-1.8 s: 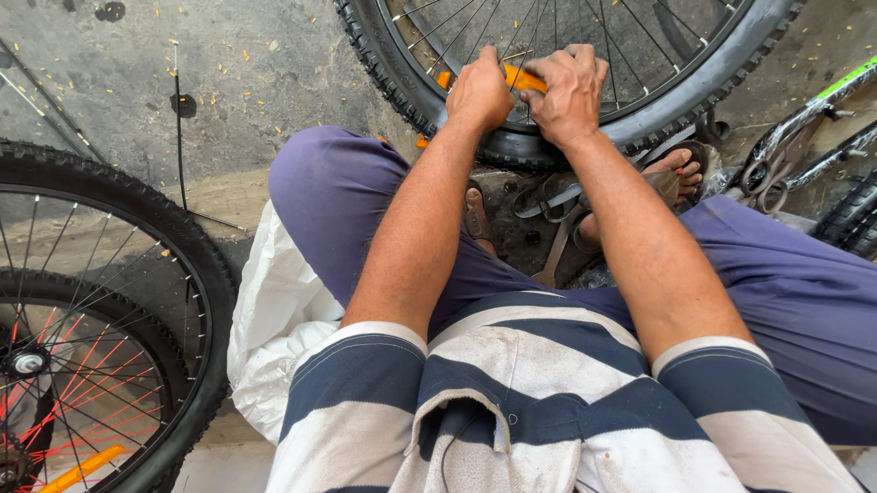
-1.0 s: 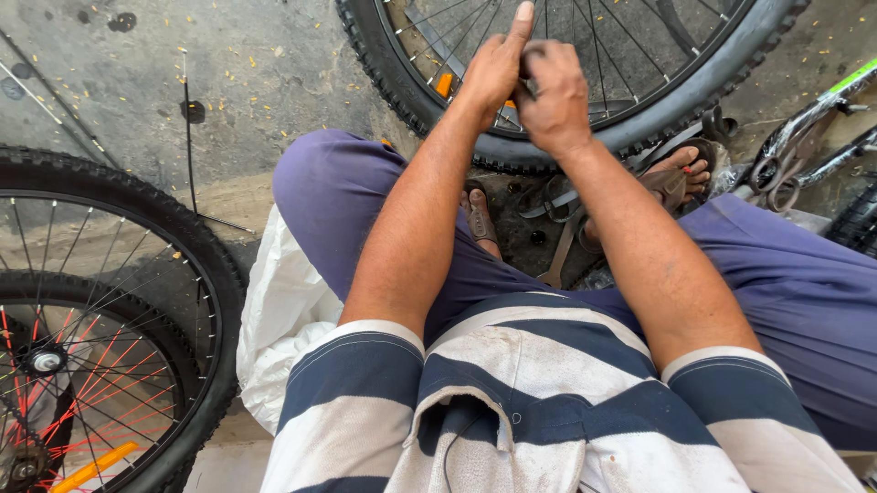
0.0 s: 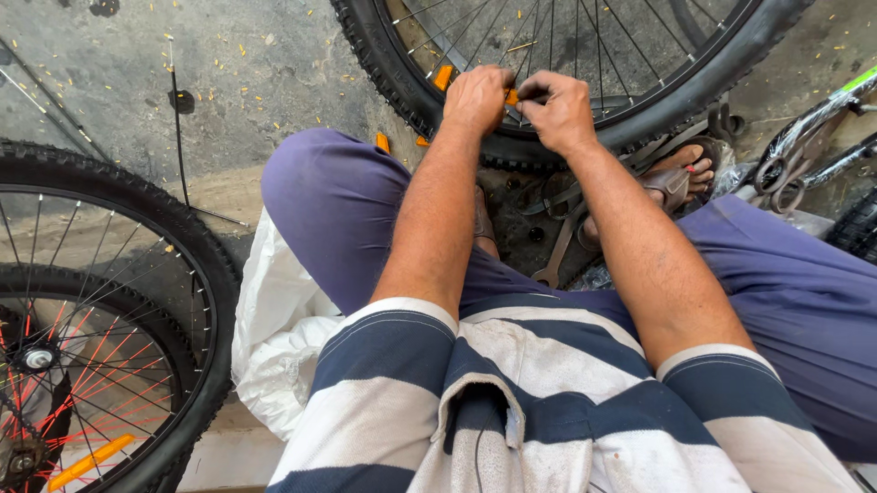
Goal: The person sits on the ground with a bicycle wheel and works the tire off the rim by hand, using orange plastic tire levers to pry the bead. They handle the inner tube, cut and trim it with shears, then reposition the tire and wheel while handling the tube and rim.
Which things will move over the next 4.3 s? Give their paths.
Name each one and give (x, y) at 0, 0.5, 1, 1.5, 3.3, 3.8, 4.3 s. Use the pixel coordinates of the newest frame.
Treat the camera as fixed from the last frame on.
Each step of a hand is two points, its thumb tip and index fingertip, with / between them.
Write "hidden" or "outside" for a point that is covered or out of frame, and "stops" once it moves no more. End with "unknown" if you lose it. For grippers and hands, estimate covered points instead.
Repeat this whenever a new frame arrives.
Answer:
bicycle wheel with knobby tire and orange reflectors: (569, 38) (564, 43) (566, 44) (568, 43) hidden (108, 213) (73, 80)
right hand: (522, 102)/(523, 89) (516, 100)/(514, 89) (521, 101)/(516, 97) (525, 102)/(546, 77) outside (692, 30)/outside (665, 83)/(686, 45)

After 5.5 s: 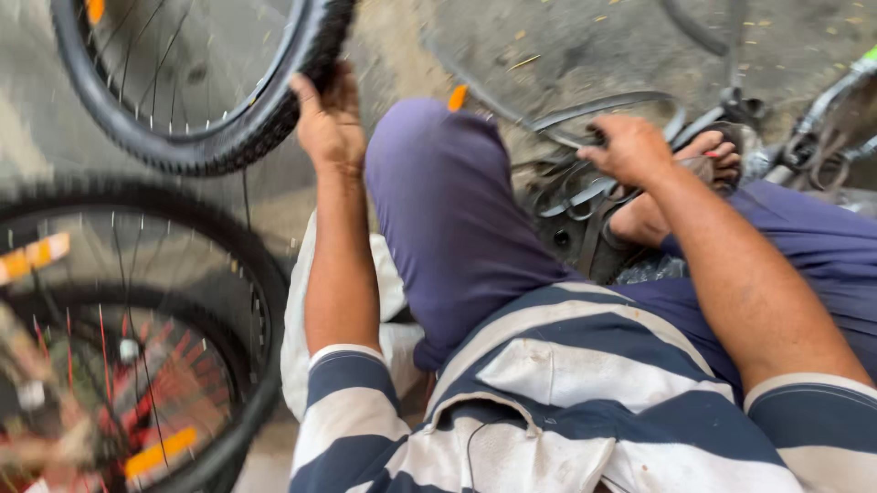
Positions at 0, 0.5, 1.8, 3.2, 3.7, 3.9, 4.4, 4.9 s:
bicycle wheel with knobby tire and orange reflectors: (199, 41) outside outside stops
long gray rubber strip: (603, 116) (585, 128) (513, 73) (608, 179) (662, 36) (658, 18) outside (588, 56)
left hand: (282, 72)/(310, 53) outside (381, 9)/outside outside outside outside outside outside
right hand: (578, 153)/(590, 128) (584, 141)/(587, 130) (561, 137)/(557, 127) (876, 74)/outside (830, 155)/(820, 136) outside outside outside

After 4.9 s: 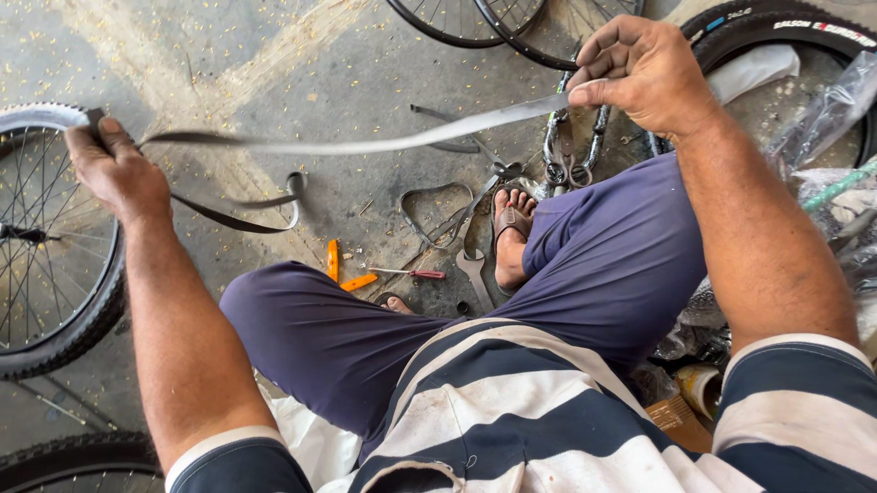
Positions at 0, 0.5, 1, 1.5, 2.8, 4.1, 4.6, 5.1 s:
long gray rubber strip: (356, 145) (430, 167) (441, 204) (386, 224) (375, 161) (370, 169) stops
large rusty metal shears: (570, 162) (570, 162) (570, 162) (570, 162) (432, 137) (402, 144) (382, 130) (385, 129)
left hand: (101, 113)/(104, 115) (273, 124)/(280, 110) (332, 150)/(338, 136) (343, 181)/(348, 189) (360, 144)/(367, 134) (362, 171)/(369, 146) (379, 175)/(377, 165) (373, 168)/(372, 162)
right hand: (577, 91)/(581, 60) (547, 100)/(548, 73) (544, 87)/(540, 66) (459, 197)/(465, 180) (443, 169)/(448, 170) (407, 194)/(426, 176) (386, 167)/(394, 142) (380, 169)/(395, 148)

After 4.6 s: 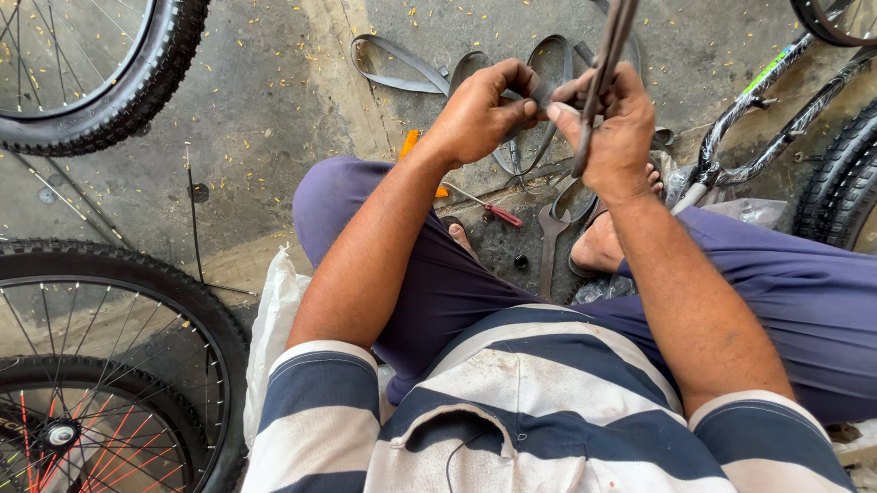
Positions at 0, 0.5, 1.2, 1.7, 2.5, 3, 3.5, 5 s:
long gray rubber strip: (534, 99) (536, 104) (538, 106) (536, 105) (543, 124) (546, 109) (545, 104) (545, 124)
large rusty metal shears: (600, 75) (610, 81) (604, 83) (597, 84) (615, 78) (621, 65) (636, 72) (625, 71)
left hand: (534, 108)/(538, 93) (534, 99)/(540, 92) (541, 98)/(547, 84) (535, 95)/(541, 86) (538, 125)/(552, 108) (544, 98)/(551, 88) (544, 94)/(548, 88) (544, 122)/(548, 121)
right hand: (552, 106)/(583, 80) (549, 109)/(583, 91) (551, 102)/(586, 87) (547, 105)/(579, 89) (552, 126)/(582, 100) (558, 106)/(589, 89) (558, 103)/(598, 82) (551, 126)/(588, 103)

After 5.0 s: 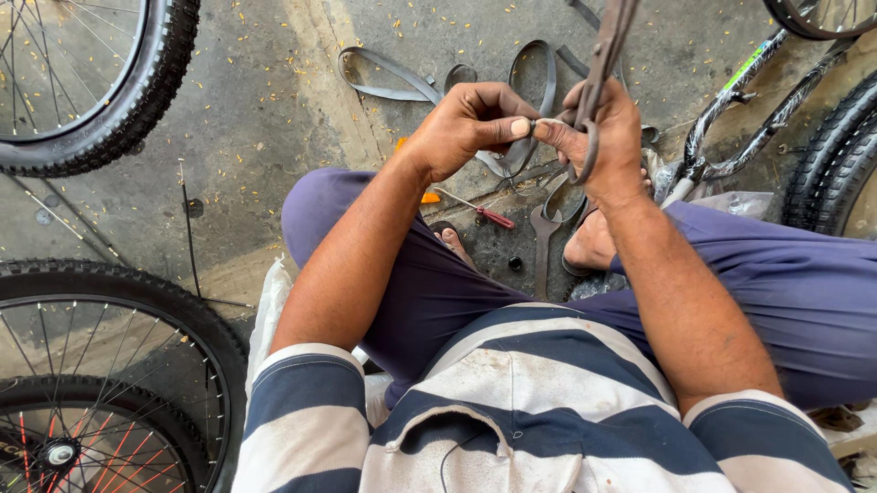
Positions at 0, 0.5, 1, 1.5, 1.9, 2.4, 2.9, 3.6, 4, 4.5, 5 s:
long gray rubber strip: (529, 126) (522, 104) (510, 116) (505, 119) (513, 112) (512, 92) (510, 101) (504, 114) (494, 120) (496, 126) (509, 107)
large rusty metal shears: (600, 71) (568, 131) (542, 139) (542, 138) (559, 128) (592, 115) (546, 135) (545, 134) (563, 146) (556, 156) (548, 160)
left hand: (527, 125)/(532, 123) (521, 94)/(521, 88) (514, 114)/(515, 104) (511, 112)/(515, 96) (508, 97)/(517, 91) (506, 89)/(523, 65) (512, 96)/(519, 95) (515, 97)/(526, 101) (506, 127)/(510, 116) (516, 139)/(520, 128) (501, 105)/(523, 84)
right hand: (535, 128)/(570, 104) (529, 195)/(570, 144) (510, 210)/(565, 133) (507, 198)/(569, 155) (525, 187)/(578, 150) (581, 170)/(561, 152) (515, 201)/(567, 142) (507, 191)/(569, 150) (538, 217)/(595, 151) (535, 211)/(587, 166) (529, 176)/(552, 197)

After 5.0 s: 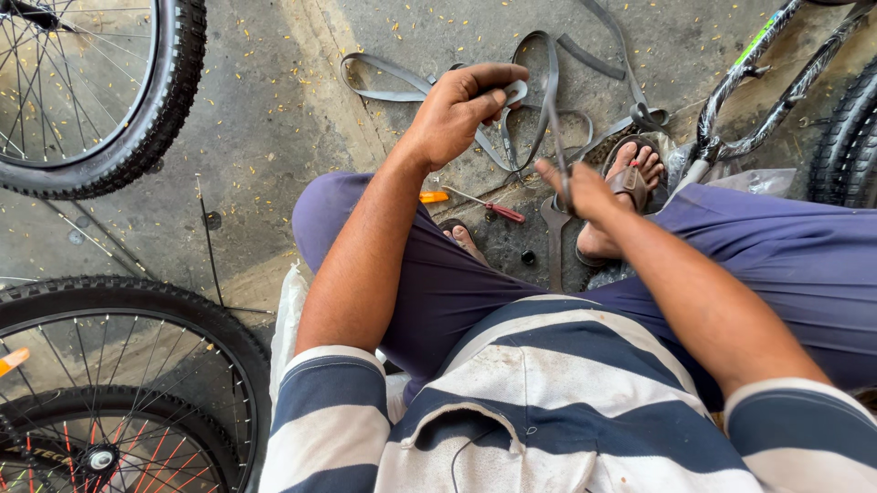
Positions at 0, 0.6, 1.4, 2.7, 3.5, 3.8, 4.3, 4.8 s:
long gray rubber strip: (513, 99) (474, 114) (482, 77) (384, 105) (628, 34) (595, 3) (618, 79) (590, 91)
large rusty metal shears: (556, 151) (525, 212) (526, 203) stops
bare black spoked wheel rim: hidden hidden outside (754, 85) (575, 157) (564, 140) (559, 142) (542, 143)
left hand: (505, 97)/(526, 74) (476, 61)/(478, 69) (454, 88)/(450, 81) outside (633, 4)/outside outside (470, 36)/(463, 32) (467, 91)/(452, 89)
right hand: (538, 168)/(563, 188) (539, 251)/(555, 227) outside (741, 182)/(780, 153) (650, 85)/(662, 32) (601, 47)/(585, 37) (766, 99)/(748, 132) (721, 100)/(725, 125)

